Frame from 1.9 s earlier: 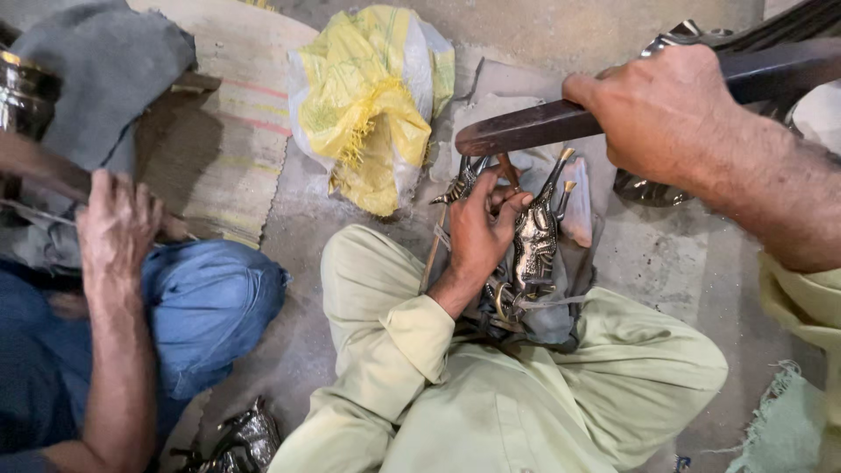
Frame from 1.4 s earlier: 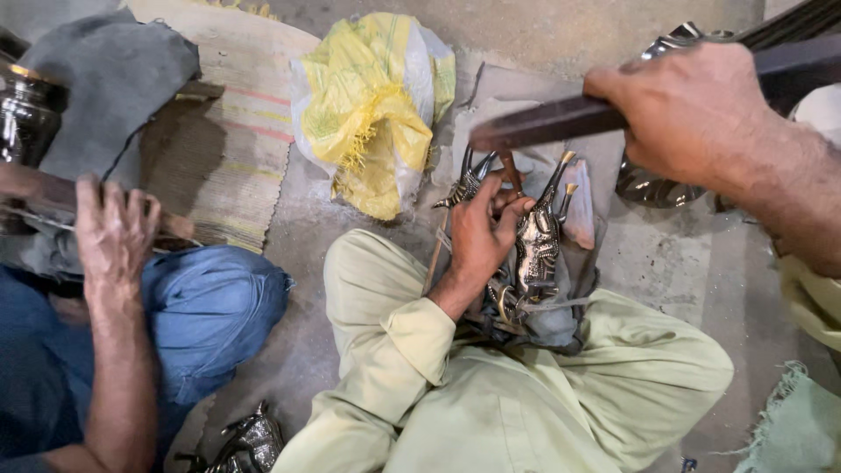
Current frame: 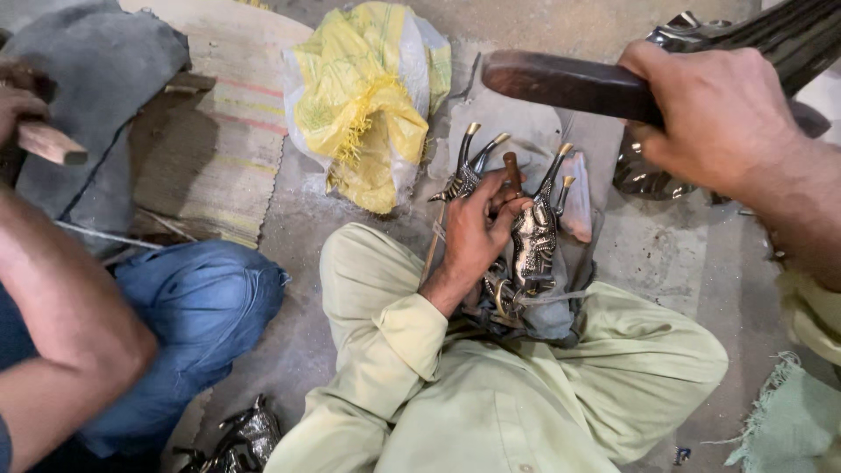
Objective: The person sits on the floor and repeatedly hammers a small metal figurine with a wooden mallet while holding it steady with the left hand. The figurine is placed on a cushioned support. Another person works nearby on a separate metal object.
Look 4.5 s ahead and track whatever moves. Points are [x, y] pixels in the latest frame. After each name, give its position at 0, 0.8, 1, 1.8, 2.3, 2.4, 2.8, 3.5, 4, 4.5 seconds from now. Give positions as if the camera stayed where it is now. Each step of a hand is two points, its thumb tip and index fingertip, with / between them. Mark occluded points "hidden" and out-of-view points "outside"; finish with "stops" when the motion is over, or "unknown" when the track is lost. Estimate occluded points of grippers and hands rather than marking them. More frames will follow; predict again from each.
dark wooden mallet stick: [650, 96] [675, 118] [674, 125] [675, 124] [682, 144] [686, 130] [681, 156] [700, 188] [699, 208] [595, 344]
small brown-handled chisel: [515, 179] [518, 181] [521, 182] [517, 190] [521, 192] [519, 192] [521, 193] [530, 207] [514, 200] [437, 183]
left hand: [525, 201]/[514, 173] [519, 205]/[517, 170] [520, 207]/[518, 172] [522, 210]/[515, 178] [518, 213]/[515, 181] [514, 214]/[519, 180] [516, 217]/[514, 188] [511, 220]/[528, 197] [513, 205]/[510, 194] [459, 213]/[452, 180]
right hand: [642, 139]/[624, 90] [660, 148]/[647, 105] [665, 150]/[653, 106] [655, 155]/[644, 110] [666, 162]/[657, 119] [666, 152]/[663, 115] [673, 180]/[657, 138] [690, 193]/[695, 161] [694, 231]/[693, 197] [570, 320]/[573, 315]

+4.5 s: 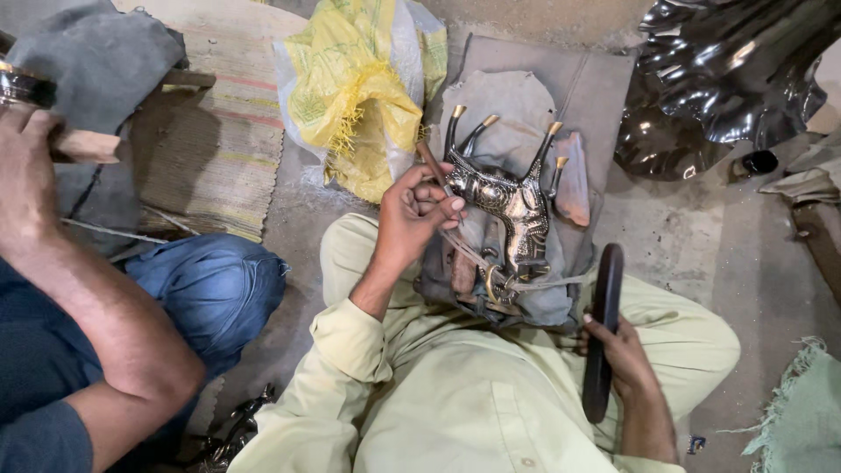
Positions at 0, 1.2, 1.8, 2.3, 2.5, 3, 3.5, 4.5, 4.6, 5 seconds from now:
dark wooden mallet stick: [603, 331] [686, 139] [676, 130] [713, 98] [693, 135] [701, 140] [704, 128] [664, 113] [660, 99] [671, 118]
small brown-handled chisel: [435, 171] [519, 166] [528, 171] [528, 166] [521, 173] [531, 178] [531, 173] [509, 175] [511, 176] [508, 184]
left hand: [458, 201]/[450, 168] [521, 190]/[513, 162] [526, 192]/[520, 160] [525, 190]/[522, 159] [526, 193]/[522, 166] [531, 199]/[525, 171] [527, 196]/[523, 169] [519, 195]/[506, 170] [519, 198]/[506, 169] [516, 203]/[507, 177]
right hand: [577, 308]/[581, 303] [662, 155]/[670, 100] [678, 154]/[670, 120] [687, 134]/[698, 89] [700, 160]/[677, 115] [710, 166]/[691, 116] [698, 148]/[689, 104] [670, 142]/[648, 106] [663, 132]/[657, 89] [661, 141]/[654, 104]

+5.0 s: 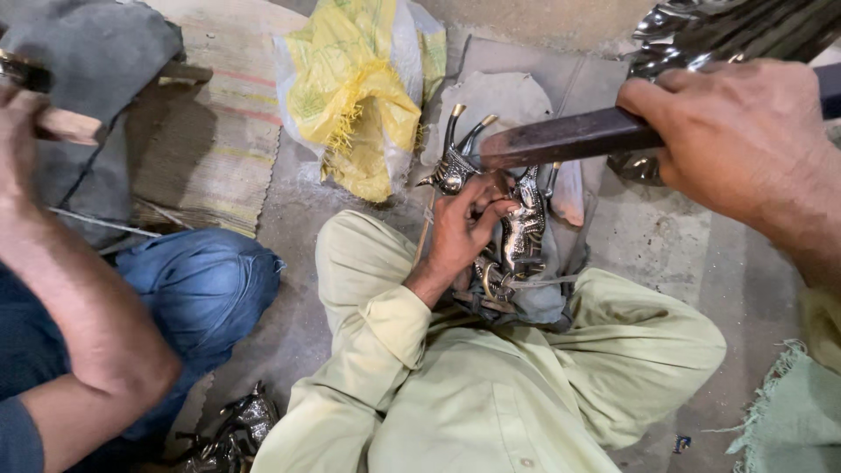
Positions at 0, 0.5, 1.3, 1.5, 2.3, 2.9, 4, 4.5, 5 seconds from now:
dark wooden mallet stick: [664, 122] [655, 130] [681, 125] [685, 136] [719, 142] [705, 155] [741, 153] [701, 193] [621, 301]
small brown-handled chisel: [503, 185] [502, 190] [514, 185] [520, 190] [532, 190] [540, 189] [547, 190] [462, 152] [517, 144]
left hand: [511, 203]/[503, 178] [505, 203]/[497, 180] [511, 201]/[509, 171] [517, 205]/[517, 186] [515, 201]/[530, 178] [537, 208]/[536, 176] [533, 208]/[542, 177] [486, 178]/[476, 154] [531, 174]/[514, 149]
right hand: [654, 144]/[647, 108] [649, 140]/[637, 112] [676, 154]/[657, 107] [692, 153]/[667, 110] [700, 167]/[690, 123] [660, 175]/[677, 141] [713, 176]/[719, 141] [675, 227]/[692, 197] [594, 296]/[592, 277]

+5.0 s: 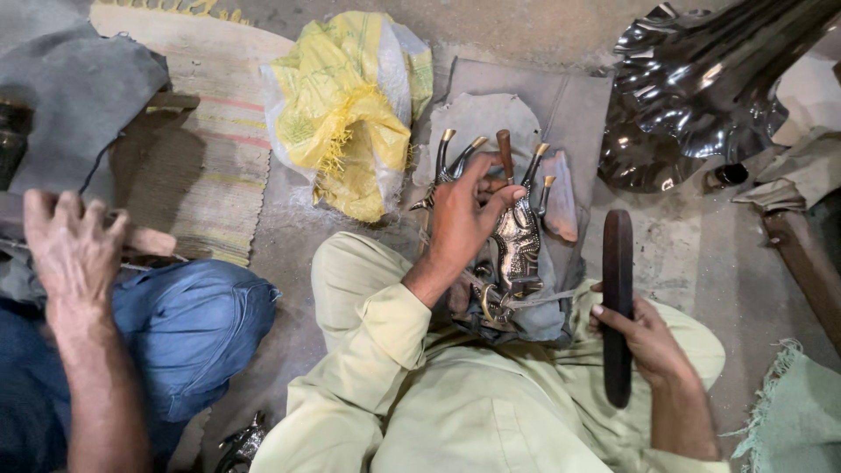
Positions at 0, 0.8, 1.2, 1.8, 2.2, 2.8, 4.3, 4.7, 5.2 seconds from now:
dark wooden mallet stick: [618, 309] [670, 108] [669, 110] [663, 108] [656, 95] [658, 106] [650, 108] [645, 105] [642, 133]
small brown-handled chisel: [507, 160] [516, 155] [514, 157] [522, 157] [522, 161] [518, 166] [508, 178] [501, 187] [490, 192]
left hand: [522, 190]/[505, 165] [528, 181]/[512, 153] [527, 180]/[512, 156] [528, 185]/[515, 157] [529, 188]/[516, 165] [529, 193]/[514, 167] [525, 201]/[507, 186] [520, 203]/[502, 196] [512, 210]/[492, 206]
right hand: [591, 305]/[588, 286] [665, 130]/[643, 89] [654, 132]/[636, 88] [647, 149]/[629, 86] [630, 127]/[637, 79] [639, 134]/[630, 83] [638, 133]/[614, 96] [632, 132]/[602, 103] [618, 153]/[598, 120]

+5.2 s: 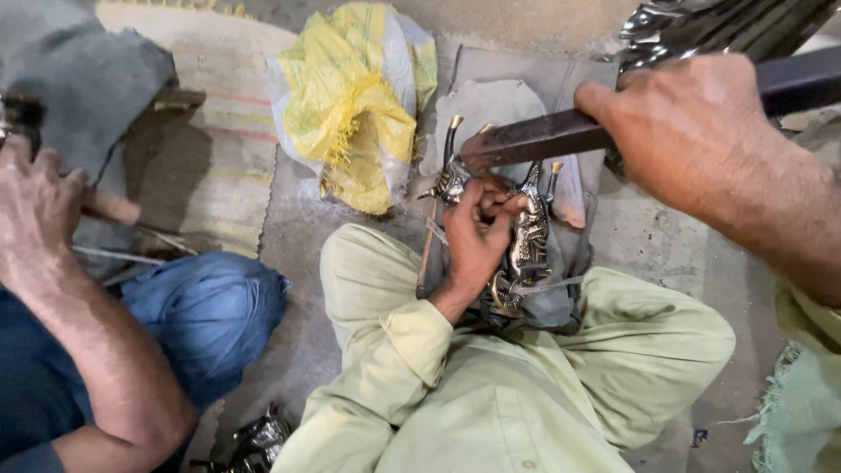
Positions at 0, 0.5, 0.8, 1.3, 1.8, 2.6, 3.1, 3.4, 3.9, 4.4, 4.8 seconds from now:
dark wooden mallet stick: [650, 116] [630, 268] [612, 288] [680, 272] [678, 280] [665, 298] [695, 318] [622, 298] [616, 294] [648, 315] [669, 324]
small brown-handled chisel: [497, 181] [571, 179] [582, 203] [584, 212] [580, 214] [571, 230] [576, 234] [545, 123] [577, 213] [567, 228] [571, 228]
left hand: [519, 199]/[499, 196] [557, 213]/[571, 181] [551, 217]/[581, 195] [548, 221]/[574, 205] [544, 226]/[576, 205] [543, 240]/[572, 222] [541, 239]/[560, 225] [537, 170]/[545, 139] [543, 222]/[572, 203] [535, 216]/[565, 214] [536, 222]/[560, 212]
right hand: [626, 137]/[606, 104] [594, 286]/[602, 264] [588, 308]/[603, 282] [660, 279]/[695, 257] [644, 286]/[672, 267] [654, 300]/[687, 297] [652, 312]/[679, 291] [592, 321]/[609, 302] [586, 313]/[614, 296] [627, 321]/[659, 291] [634, 313]/[667, 297]

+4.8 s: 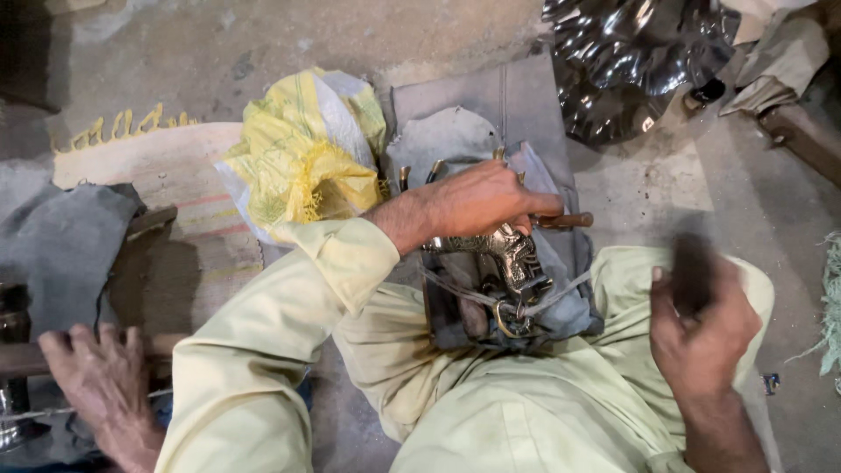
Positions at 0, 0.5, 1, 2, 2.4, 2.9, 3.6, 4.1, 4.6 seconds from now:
dark wooden mallet stick: [694, 285] [667, 274] [663, 276] [674, 278] [671, 272] [663, 280] [665, 280] [674, 277] [658, 276]
left hand: [525, 227]/[544, 209] [532, 230]/[549, 211] [530, 220]/[551, 204] [534, 237]/[554, 215] [538, 235]/[558, 216] [526, 215]/[558, 201] [540, 238]/[558, 215] [539, 237]/[552, 214] [538, 225]/[558, 204]

